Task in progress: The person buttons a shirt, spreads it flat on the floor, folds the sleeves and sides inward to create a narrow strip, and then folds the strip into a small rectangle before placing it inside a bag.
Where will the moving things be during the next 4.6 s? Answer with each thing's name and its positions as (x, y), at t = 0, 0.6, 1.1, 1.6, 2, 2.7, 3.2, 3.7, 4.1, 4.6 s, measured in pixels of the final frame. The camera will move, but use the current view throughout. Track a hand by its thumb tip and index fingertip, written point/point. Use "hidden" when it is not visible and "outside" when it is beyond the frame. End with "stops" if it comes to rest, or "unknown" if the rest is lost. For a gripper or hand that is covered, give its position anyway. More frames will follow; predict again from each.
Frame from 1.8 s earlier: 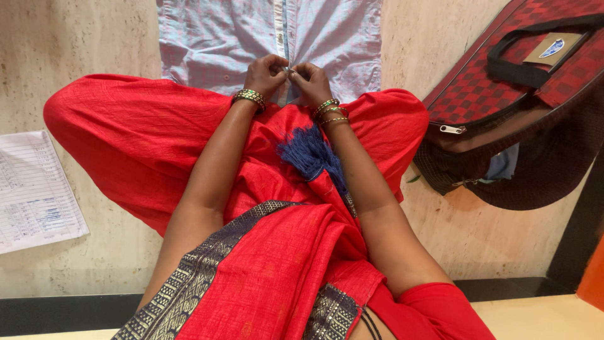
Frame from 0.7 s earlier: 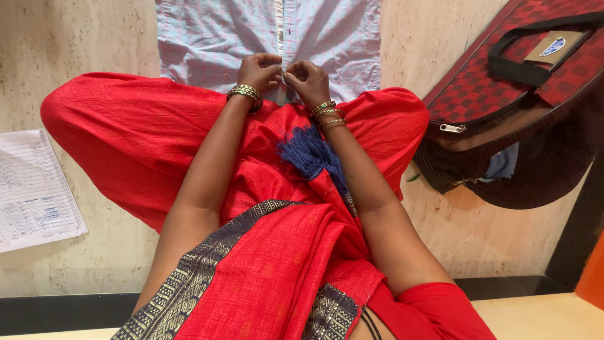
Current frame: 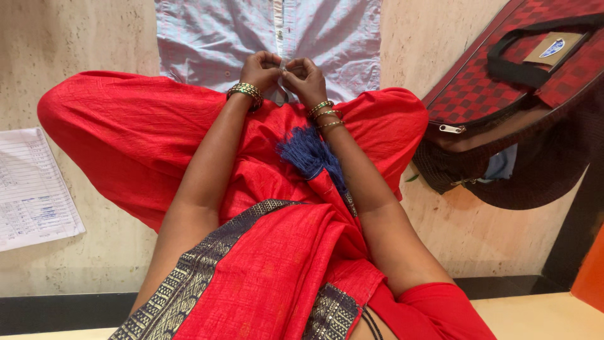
left hand: (280, 72)/(278, 61) (279, 72)/(277, 63) (277, 73)/(276, 64) (289, 107)/(283, 101) (282, 71)/(283, 69) (286, 74)/(285, 64) (287, 77)/(288, 63) (285, 76)/(286, 63) (284, 74)/(286, 61) (285, 68)/(286, 58)
right hand: (285, 74)/(288, 69) (283, 77)/(286, 73) (285, 77)/(289, 74) (286, 72)/(302, 66) (289, 80)/(302, 64) (294, 68)/(297, 66) (299, 81)/(302, 82) (294, 76)/(298, 71) (293, 76)/(296, 72) (288, 72)/(295, 71)

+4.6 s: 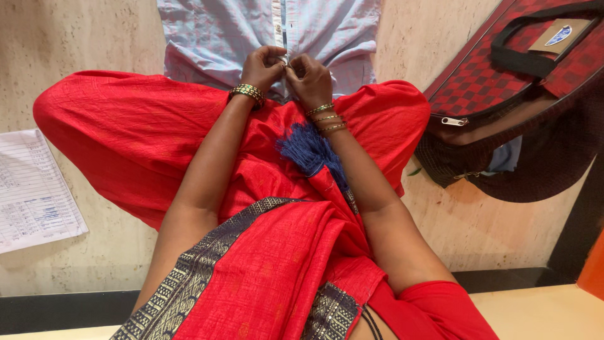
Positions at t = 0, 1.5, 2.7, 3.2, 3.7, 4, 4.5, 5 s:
left hand: (283, 63)/(284, 52) (282, 66)/(279, 55) (290, 96)/(287, 95) (289, 67)/(284, 64) (287, 69)/(283, 68) (285, 63)/(285, 60) stops
right hand: (286, 68)/(293, 66) (285, 72)/(291, 66) (287, 69)/(297, 64) (301, 69)/(303, 64) (291, 69)/(298, 71) stops

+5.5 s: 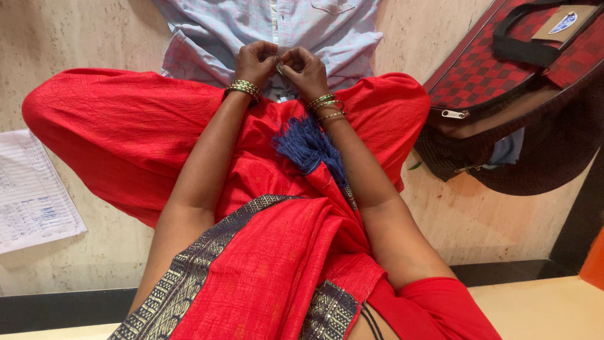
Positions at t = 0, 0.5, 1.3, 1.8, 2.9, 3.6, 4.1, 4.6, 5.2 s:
left hand: (277, 57)/(276, 50) (275, 55)/(275, 45) (276, 61)/(273, 59) (278, 59)/(278, 52) (277, 59)/(275, 50) (276, 57)/(276, 48) (277, 56)/(276, 50) (275, 55)/(272, 42) (272, 75)/(271, 68)
right hand: (282, 65)/(285, 59) (285, 59)/(285, 57) (291, 61)/(295, 59) (288, 59)/(287, 56) (282, 71)/(287, 61) (290, 55)/(287, 57) (281, 64)/(288, 60) (284, 60)/(285, 60) (279, 71)/(297, 53)

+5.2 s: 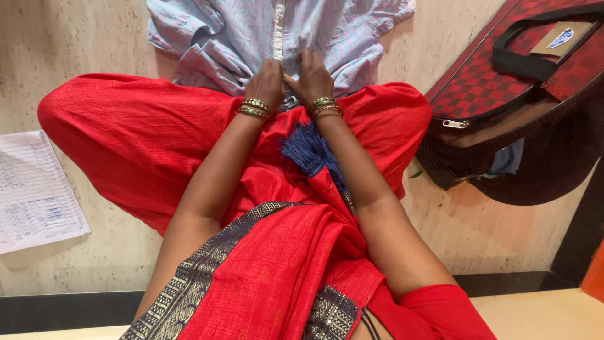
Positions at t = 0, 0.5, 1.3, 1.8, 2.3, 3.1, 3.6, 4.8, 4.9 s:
left hand: (278, 79)/(276, 72) (278, 65)/(275, 60) (284, 64)/(286, 52) (283, 62)/(282, 47) (280, 61)/(280, 49) (281, 71)/(281, 64) (283, 78)/(277, 73) stops
right hand: (285, 75)/(303, 58) (288, 72)/(297, 56) (290, 60)/(295, 62) (290, 66)/(292, 59) (286, 65)/(291, 62) (287, 69)/(291, 72) (287, 69)/(299, 59) (286, 74)/(292, 69) (284, 78)/(289, 71)

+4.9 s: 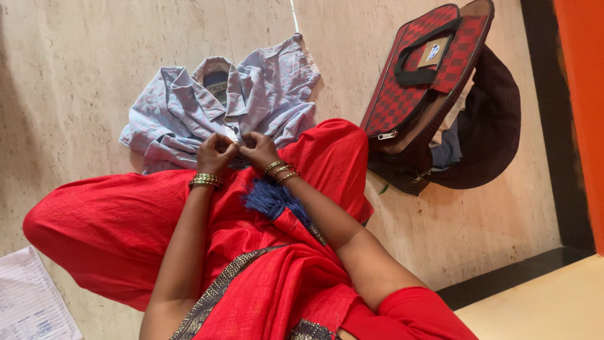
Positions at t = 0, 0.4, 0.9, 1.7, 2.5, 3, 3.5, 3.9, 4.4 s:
light blue checked shirt: (226, 115) (224, 118) (223, 118) (221, 118) (221, 119) (221, 119) (225, 125) (218, 134) (219, 134)
left hand: (236, 145)/(231, 145) (234, 146)/(227, 137) (234, 147)/(231, 136) (231, 146)/(231, 136) (230, 145)/(228, 137) (233, 150)/(226, 143) (142, 112)/(129, 111) (170, 119)/(137, 95) (172, 125)/(156, 122)
right hand: (239, 146)/(242, 139) (239, 143)/(246, 142) (238, 146)/(242, 136) (237, 145)/(238, 138) (236, 147)/(237, 141) (238, 148)/(238, 144) (244, 139)/(244, 136) (259, 97)/(246, 78) (256, 118)/(260, 100)

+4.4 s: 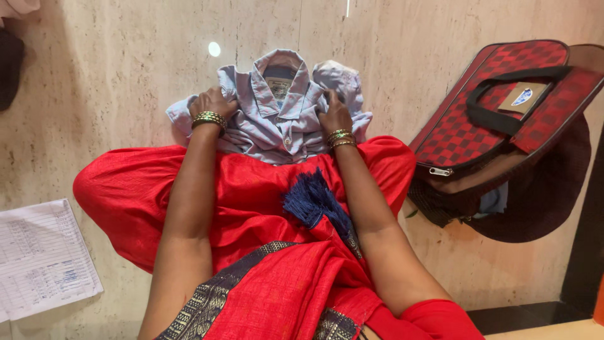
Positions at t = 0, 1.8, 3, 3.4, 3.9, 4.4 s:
light blue checked shirt: (278, 118) (573, 29) (332, 34) (332, 60) (346, 61) (337, 53)
left hand: (235, 100)/(219, 93) outside (220, 112)/(230, 87) (218, 152)/(227, 145) (262, 62)/(232, 20) (124, 64)/(92, 64)
right hand: (318, 109)/(326, 91) (365, 116)/(418, 76) (379, 85)/(397, 78) (381, 112)/(405, 105) (331, 117)/(342, 106) (331, 115)/(340, 102)

